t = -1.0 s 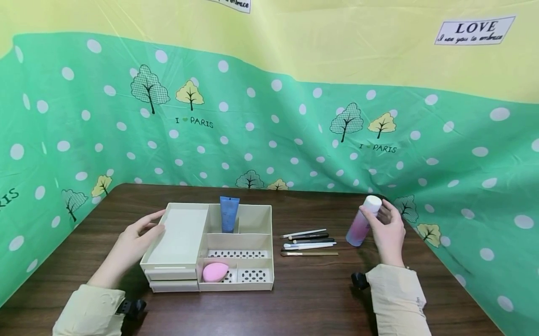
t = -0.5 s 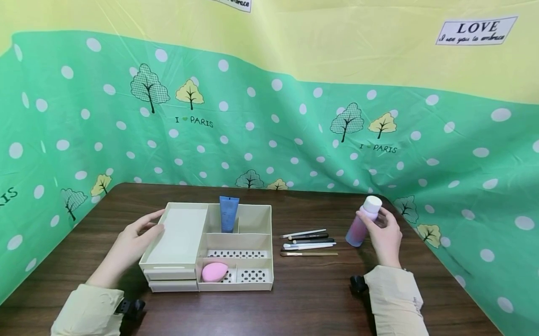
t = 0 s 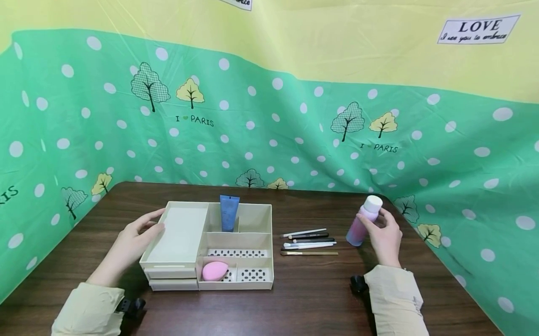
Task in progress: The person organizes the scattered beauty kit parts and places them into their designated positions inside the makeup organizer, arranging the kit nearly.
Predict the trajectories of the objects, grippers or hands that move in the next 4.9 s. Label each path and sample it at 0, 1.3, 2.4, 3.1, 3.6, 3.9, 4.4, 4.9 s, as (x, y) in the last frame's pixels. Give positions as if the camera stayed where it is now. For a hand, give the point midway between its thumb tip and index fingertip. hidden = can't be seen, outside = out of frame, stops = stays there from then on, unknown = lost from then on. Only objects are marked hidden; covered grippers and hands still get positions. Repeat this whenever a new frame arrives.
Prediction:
pink and blue bottle with white cap: (364, 221) (359, 209) (343, 204) (323, 200) (309, 192) (297, 189) (278, 190) (268, 194)
right hand: (379, 211) (375, 199) (359, 194) (338, 190) (321, 181) (310, 178) (288, 179) (276, 184)

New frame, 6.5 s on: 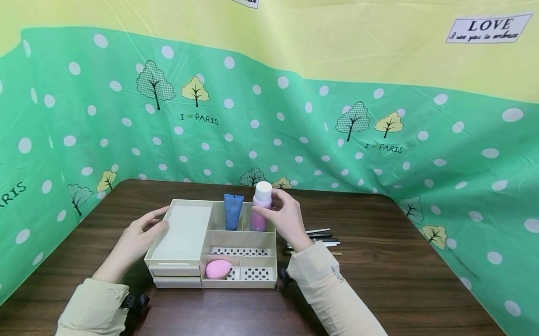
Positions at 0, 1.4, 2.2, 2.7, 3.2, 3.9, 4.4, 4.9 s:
gold makeup brush: (336, 253) (336, 253) (336, 253) (336, 253) (336, 253) (336, 253) (336, 253) (311, 253)
right hand: (266, 201) (262, 208) (263, 208) (271, 205) (284, 212) (307, 225) (314, 240) (317, 251)

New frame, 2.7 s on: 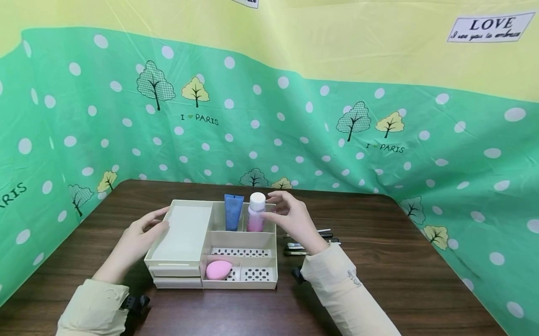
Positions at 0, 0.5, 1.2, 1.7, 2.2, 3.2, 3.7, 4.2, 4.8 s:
gold makeup brush: (296, 253) (296, 253) (296, 253) (296, 253) (312, 255) (315, 259) (316, 258) (310, 235) (305, 226)
right hand: (271, 206) (285, 212) (308, 226) (315, 240) (318, 252) (322, 261) (322, 260) (314, 237) (311, 218)

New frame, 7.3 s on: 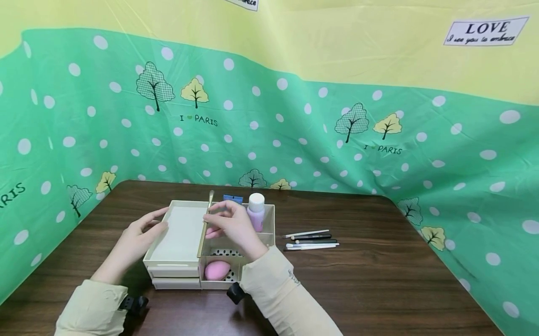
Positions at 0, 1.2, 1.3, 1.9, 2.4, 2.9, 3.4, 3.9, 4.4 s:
gold makeup brush: (205, 223) (190, 231) stops
right hand: (212, 215) (201, 218) (201, 218) (213, 215) (235, 215) (256, 215) (285, 219) (307, 219) (316, 229)

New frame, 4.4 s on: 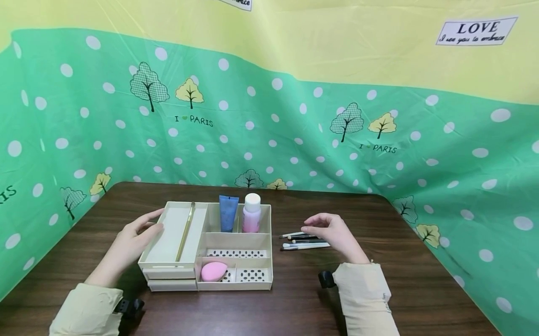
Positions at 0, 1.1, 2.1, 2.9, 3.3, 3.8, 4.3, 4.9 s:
white makeup brush: (307, 247) (304, 247) (307, 249) (308, 254) (307, 253) (305, 240) (303, 230) (294, 222)
right hand: (312, 228) (314, 249) (316, 252) (315, 257) (313, 255) (310, 243) (309, 230) (301, 219)

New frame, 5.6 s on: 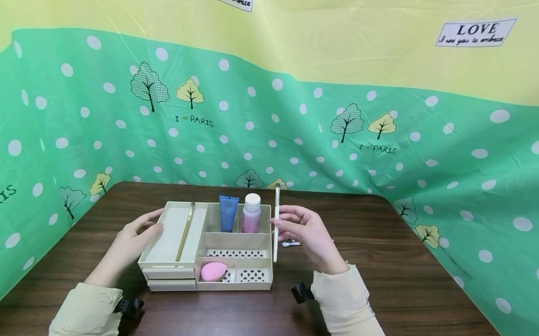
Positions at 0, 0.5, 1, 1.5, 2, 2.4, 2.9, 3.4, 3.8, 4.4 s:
white makeup brush: (276, 222) (250, 224) (228, 221) (207, 221) (196, 227) (189, 233) stops
right hand: (283, 217) (257, 217) (233, 216) (211, 213) (199, 222) (195, 223) (201, 223) (217, 222) (238, 221) (281, 214)

